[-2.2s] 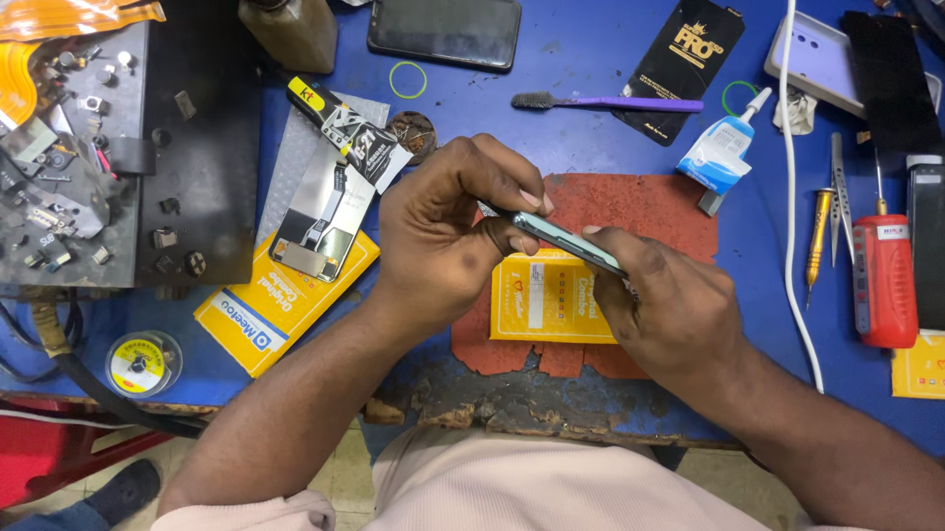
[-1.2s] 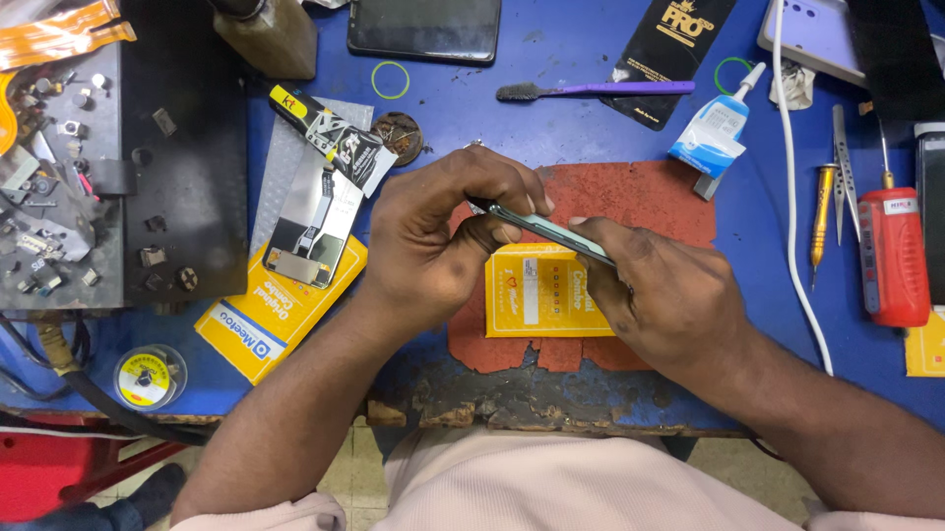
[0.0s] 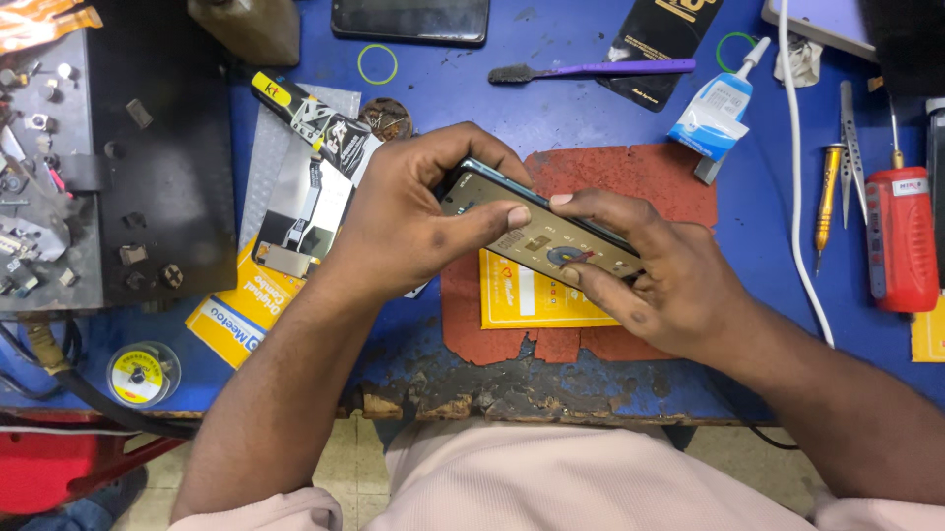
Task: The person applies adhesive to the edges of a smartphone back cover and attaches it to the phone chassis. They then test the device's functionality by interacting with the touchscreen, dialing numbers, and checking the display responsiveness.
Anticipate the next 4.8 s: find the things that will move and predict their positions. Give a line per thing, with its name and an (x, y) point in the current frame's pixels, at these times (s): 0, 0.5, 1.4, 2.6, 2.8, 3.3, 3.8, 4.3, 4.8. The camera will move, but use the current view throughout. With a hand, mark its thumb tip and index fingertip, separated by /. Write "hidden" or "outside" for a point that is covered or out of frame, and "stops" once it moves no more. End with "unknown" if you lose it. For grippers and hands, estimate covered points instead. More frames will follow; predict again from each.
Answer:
teal-edged smartphone with printed screen film: (543, 229) (535, 227) (532, 233) (532, 187) (527, 194) (560, 224) (501, 187) (494, 183) (491, 182)
left hand: (523, 213)/(517, 184) (518, 213)/(512, 183) (513, 218)/(510, 188) (440, 155)/(581, 136) (436, 164)/(583, 153) (495, 188)/(597, 205) (401, 150)/(558, 143) (397, 150)/(555, 138) (389, 142)/(554, 137)
right hand: (580, 276)/(574, 198) (568, 273)/(574, 188) (559, 282)/(571, 177) (560, 251)/(558, 178) (556, 272)/(541, 207) (562, 258)/(585, 153) (560, 271)/(551, 231) (545, 302)/(516, 298) (575, 284)/(569, 277)

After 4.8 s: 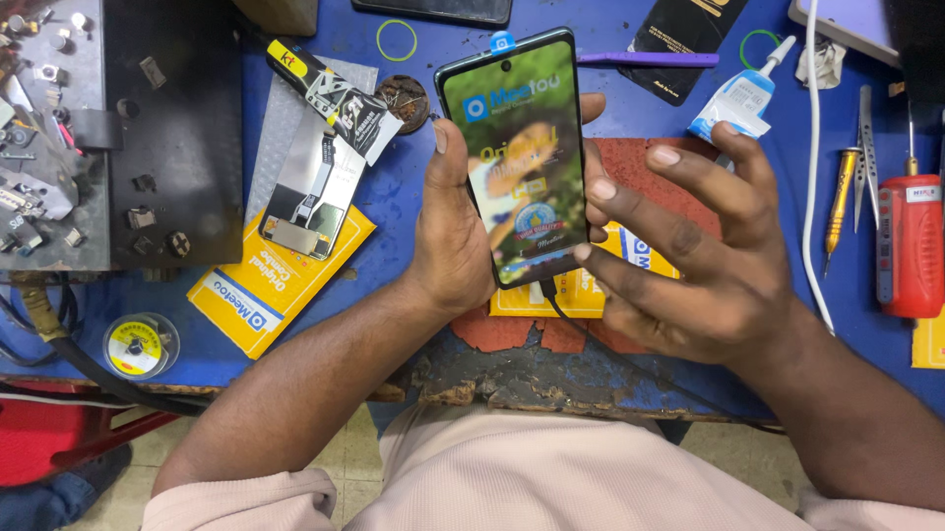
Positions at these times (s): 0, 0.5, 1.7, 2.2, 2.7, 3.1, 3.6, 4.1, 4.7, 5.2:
teal-edged smartphone with printed screen film: (521, 162) (524, 163) (554, 191) (538, 170) (526, 164) (527, 160) (536, 169) (542, 176) (547, 181) (538, 171)
left hand: (419, 114)/(587, 118) (423, 117)/(582, 128) (479, 144)/(581, 152) (448, 126)/(594, 138) (435, 122)/(585, 132) (432, 119)/(581, 131) (449, 133)/(595, 131) (457, 145)/(591, 148) (460, 144)/(585, 132) (445, 133)/(591, 129)
right hand: (598, 272)/(593, 264) (587, 308)/(570, 283) (596, 245)/(612, 158) (600, 255)/(567, 238) (609, 260)/(573, 249) (589, 287)/(552, 270) (597, 242)/(567, 221) (585, 245)/(576, 203) (563, 276)/(538, 245) (598, 255)/(564, 241)

